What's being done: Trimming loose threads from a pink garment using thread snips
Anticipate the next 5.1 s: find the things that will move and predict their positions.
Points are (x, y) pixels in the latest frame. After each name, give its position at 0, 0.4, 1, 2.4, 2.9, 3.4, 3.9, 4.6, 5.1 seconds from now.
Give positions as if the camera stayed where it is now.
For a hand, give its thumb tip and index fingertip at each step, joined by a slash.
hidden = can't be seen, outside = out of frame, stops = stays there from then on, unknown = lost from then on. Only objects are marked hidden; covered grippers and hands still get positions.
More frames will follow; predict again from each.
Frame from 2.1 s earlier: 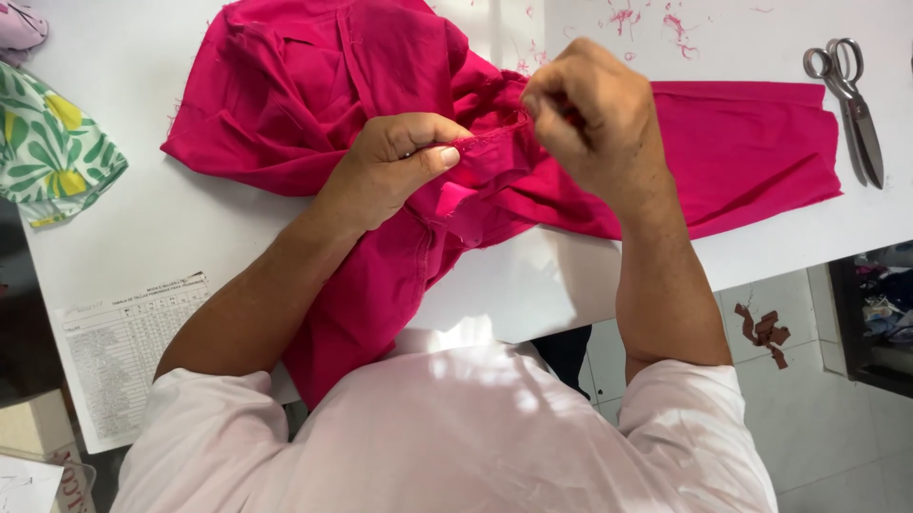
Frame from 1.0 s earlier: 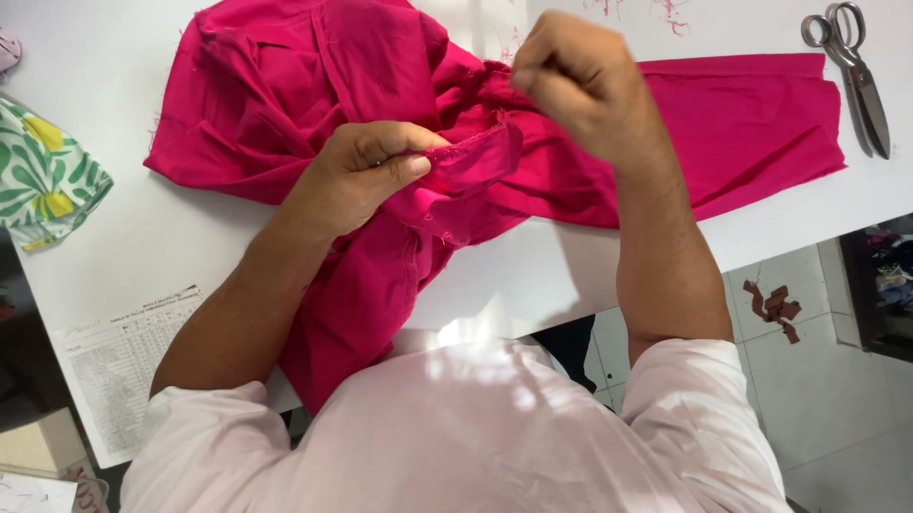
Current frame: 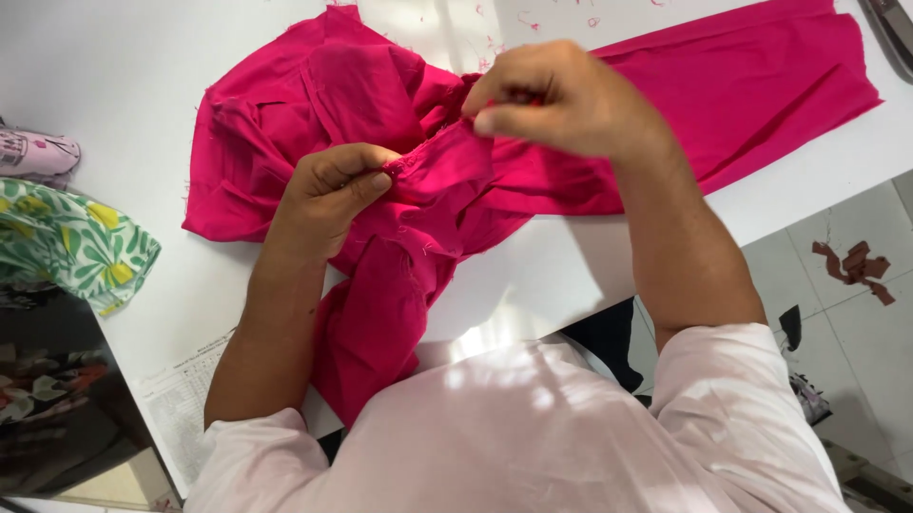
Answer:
pink garment: (428, 178) (403, 190) (396, 204) (391, 218) (390, 219) (393, 218) (399, 216) stops
red thread snips: (531, 100) (475, 149) hidden hidden hidden hidden hidden hidden (469, 132)
left hand: (389, 179)/(397, 159) (384, 181)/(396, 162) (393, 182)/(407, 166) (404, 187)/(416, 174) (403, 188)/(421, 177) (403, 188)/(418, 181) (401, 186)/(416, 165) (405, 188)/(419, 180) (404, 190)/(418, 184)
right hand: (476, 124)/(467, 118) (443, 135)/(430, 137) (449, 139)/(434, 139) (422, 141)/(440, 137) (404, 152)/(425, 162) (454, 140)/(442, 155) (456, 39)/(503, 54) (462, 122)/(448, 121) (461, 133)/(445, 130)

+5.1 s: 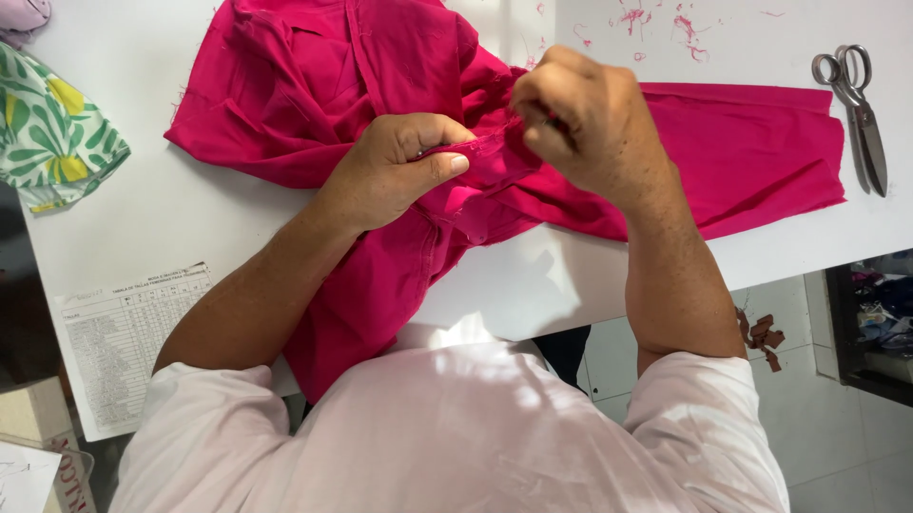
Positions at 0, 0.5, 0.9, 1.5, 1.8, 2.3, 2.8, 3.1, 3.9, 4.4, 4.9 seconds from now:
pink garment: (454, 185) (458, 183) (457, 180) (463, 177) (466, 173) (454, 184) (452, 186) (453, 186) (472, 177) (464, 175) (480, 170)
left hand: (463, 160)/(480, 158) (464, 158)/(483, 154) (460, 157)/(484, 133) (461, 155)/(484, 136) (463, 152)/(486, 132) (473, 152)/(489, 137) (469, 152)/(486, 136) (465, 154)/(491, 128) (464, 166)/(490, 145) (457, 144)/(479, 128) (443, 125)/(472, 120)
right hand: (542, 118)/(530, 111) (549, 105)/(536, 99) (505, 116)/(499, 122) (502, 119)/(498, 124) (539, 119)/(533, 105) (508, 122)/(498, 135) (498, 122)/(494, 130) (515, 121)/(505, 124) (513, 98)/(519, 112) (558, 138)/(544, 133) (525, 137)/(535, 148)

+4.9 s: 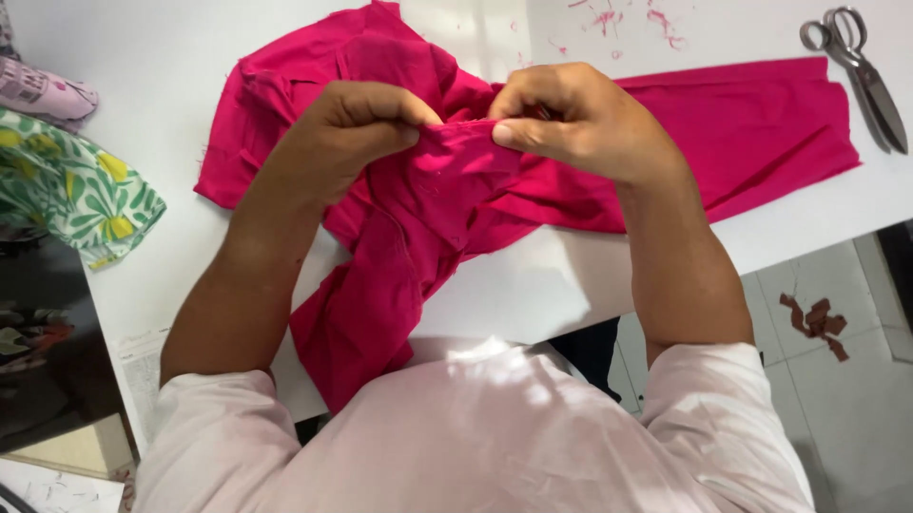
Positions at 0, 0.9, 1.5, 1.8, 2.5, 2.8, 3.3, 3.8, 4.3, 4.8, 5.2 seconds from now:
pink garment: (456, 171) (442, 181) (439, 181) (439, 183) (441, 189) (443, 189) (443, 194) (448, 189) (447, 187) (443, 182) (442, 189)
red thread snips: hidden (517, 142) (494, 159) (495, 159) (509, 144) (524, 149) (509, 166) (532, 128) (512, 151) (519, 124) (516, 99)
left hand: (417, 132)/(442, 124) (455, 152)/(462, 142) (455, 152)/(469, 141) (456, 153)/(470, 143) (463, 157)/(471, 153) (460, 164)/(470, 154) (466, 166)/(476, 151) (449, 161)/(462, 145) (455, 156)/(465, 142) (454, 149)/(464, 138) (464, 164)/(449, 165)
right hand: (495, 133)/(507, 142) (500, 157)/(497, 121) (483, 172)/(481, 144) (482, 171)/(482, 138) (491, 152)/(499, 99) (511, 132)/(518, 84) (495, 148)/(476, 154) (522, 119)/(513, 117) (488, 149)/(480, 154) (479, 135)/(459, 118) (481, 111)/(480, 123)

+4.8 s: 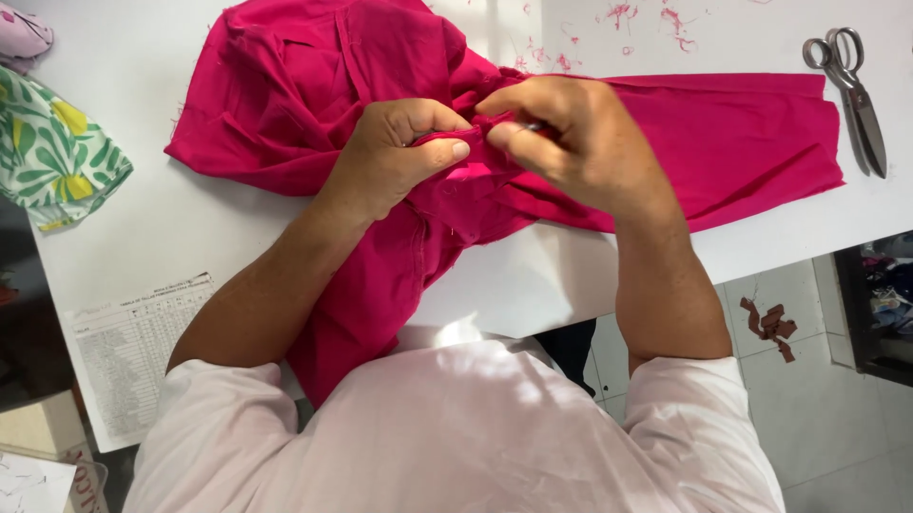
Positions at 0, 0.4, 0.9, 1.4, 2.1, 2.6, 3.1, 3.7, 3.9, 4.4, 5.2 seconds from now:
pink garment: (451, 180) (450, 187) (454, 190) (457, 183) (463, 164) (464, 165) (455, 168) (465, 160) (465, 160) (471, 181) (446, 184)
red thread snips: (536, 128) (535, 103) (531, 110) (563, 73) (594, 46) (545, 100) (513, 108) (575, 61) (570, 73) (555, 106) (495, 137)
left hand: (465, 148)/(476, 138) (475, 164)/(461, 163) (483, 169)/(461, 169) (471, 154)/(461, 168) (507, 103)/(487, 119) (489, 82)/(470, 96) (495, 79)/(486, 93) (485, 47)/(490, 59) (502, 46)/(491, 60) (494, 159)/(491, 157) (441, 159)/(442, 155)
right hand: (496, 136)/(477, 117) (499, 112)/(497, 123) (483, 118)/(492, 131) (519, 72)/(534, 93) (573, 68)/(570, 3) (536, 121)/(533, 76) (512, 123)/(497, 113) (574, 80)/(559, 56) (569, 95)/(554, 75) (525, 127)/(498, 87) (461, 153)/(463, 142)

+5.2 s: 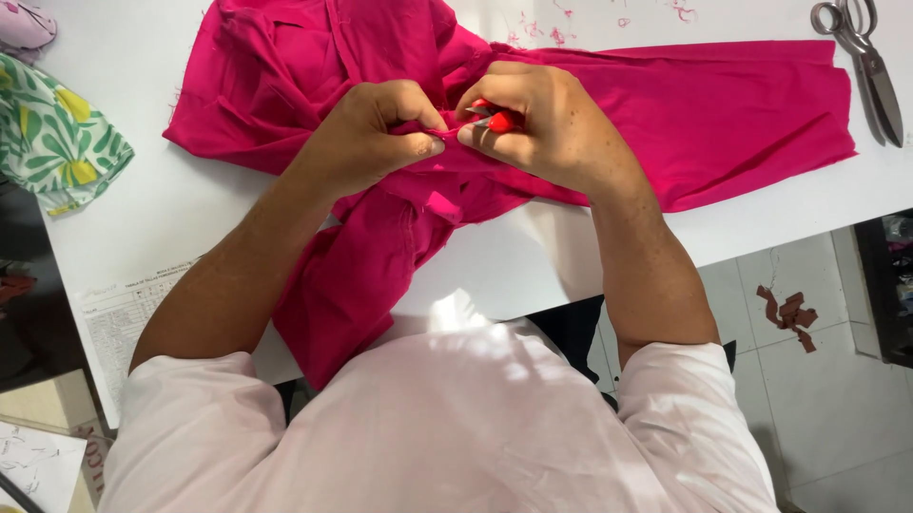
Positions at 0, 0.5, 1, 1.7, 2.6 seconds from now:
pink garment: (445, 171) (448, 167) (465, 144) (436, 154) (453, 160)
red thread snips: (494, 120) (554, 84) (585, 85) (507, 158) (550, 76)
left hand: (439, 144)/(439, 140) (446, 153)/(449, 157) (415, 76)/(427, 71) (427, 83)/(426, 83) (404, 149)/(409, 152)
right hand: (457, 138)/(460, 126) (510, 95)/(527, 101) (540, 107)/(536, 96) (463, 146)/(482, 122) (510, 88)/(492, 58)

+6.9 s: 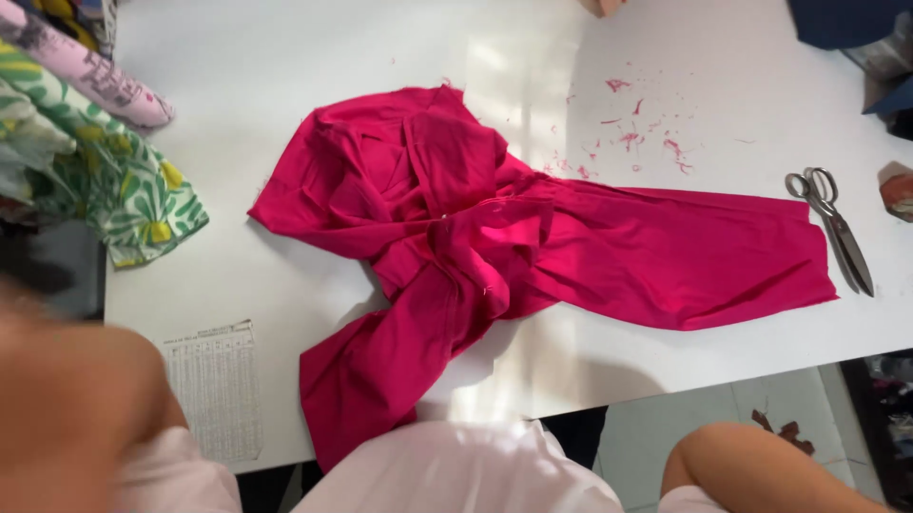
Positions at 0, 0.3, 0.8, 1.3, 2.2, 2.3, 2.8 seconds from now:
pink garment: (478, 249) (471, 248) (458, 247) (472, 244) (509, 242) (508, 246) (513, 253)
red thread snips: hidden (593, 207) (607, 196) (638, 216) (656, 176) (654, 184) (647, 202)
left hand: (291, 286)/(251, 159) (425, 239)/(412, 208) (426, 203)/(430, 195) (429, 190)/(443, 188) (450, 217)/(443, 224) (426, 249)/(427, 264) (519, 294)/(522, 265)

